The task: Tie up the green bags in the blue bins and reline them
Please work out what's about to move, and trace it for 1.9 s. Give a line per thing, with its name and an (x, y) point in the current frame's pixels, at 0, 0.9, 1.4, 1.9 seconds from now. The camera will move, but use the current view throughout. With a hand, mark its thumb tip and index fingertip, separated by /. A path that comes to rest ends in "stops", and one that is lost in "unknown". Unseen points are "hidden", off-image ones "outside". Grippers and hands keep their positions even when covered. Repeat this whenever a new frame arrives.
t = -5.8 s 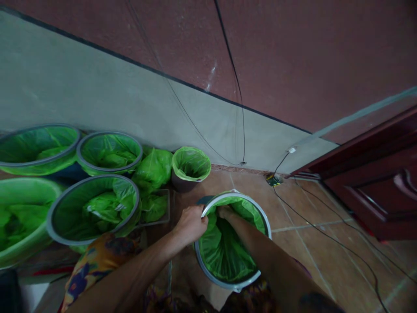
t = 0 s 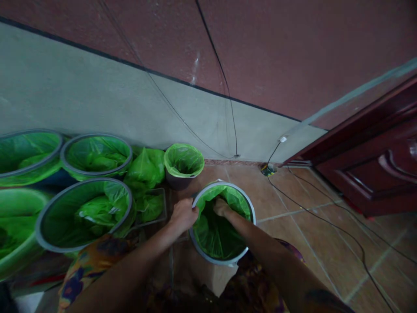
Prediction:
blue bin with grey rim and green liner: (222, 223) (197, 211) (197, 211) (198, 208)
left hand: (194, 208)/(195, 209) (178, 208)/(177, 211) (173, 205)/(171, 207) (176, 198)/(174, 197)

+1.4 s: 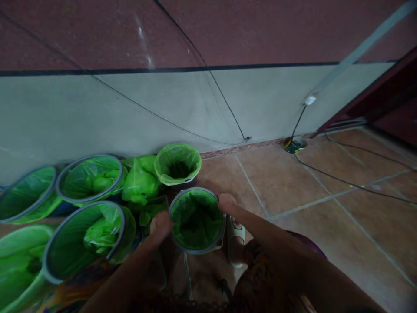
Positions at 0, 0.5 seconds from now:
left hand: (168, 219)/(168, 220) (170, 211)/(170, 209)

